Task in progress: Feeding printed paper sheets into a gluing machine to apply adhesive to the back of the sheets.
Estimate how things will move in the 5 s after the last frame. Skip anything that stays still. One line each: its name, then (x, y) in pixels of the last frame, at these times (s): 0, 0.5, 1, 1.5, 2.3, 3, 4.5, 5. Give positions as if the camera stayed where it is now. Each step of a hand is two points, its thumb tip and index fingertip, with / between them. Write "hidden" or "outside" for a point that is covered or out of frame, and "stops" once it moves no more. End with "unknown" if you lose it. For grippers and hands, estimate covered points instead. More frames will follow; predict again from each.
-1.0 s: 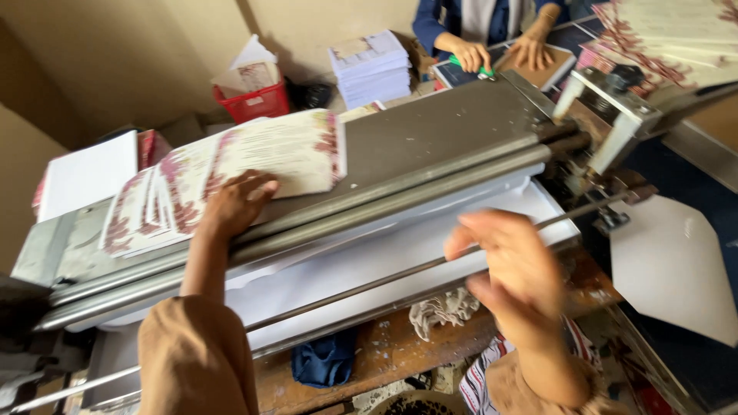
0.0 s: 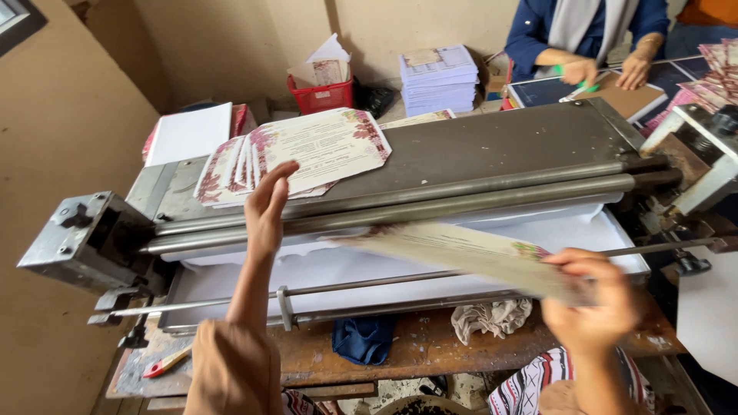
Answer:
printed floral paper sheet: (461, 256) (632, 310) outside outside outside (682, 322) stops
long metal rod with guide clamp: (415, 278) (415, 278) (415, 278) (427, 278) (426, 277) (411, 279) (400, 366) (416, 340)
left hand: (285, 180)/(297, 168) (227, 317)/(223, 312) (261, 297)/(271, 286) (270, 288)/(282, 283) (280, 287)/(289, 282) (280, 290)/(288, 283) (262, 382)/(273, 370) (296, 365)/(285, 357)

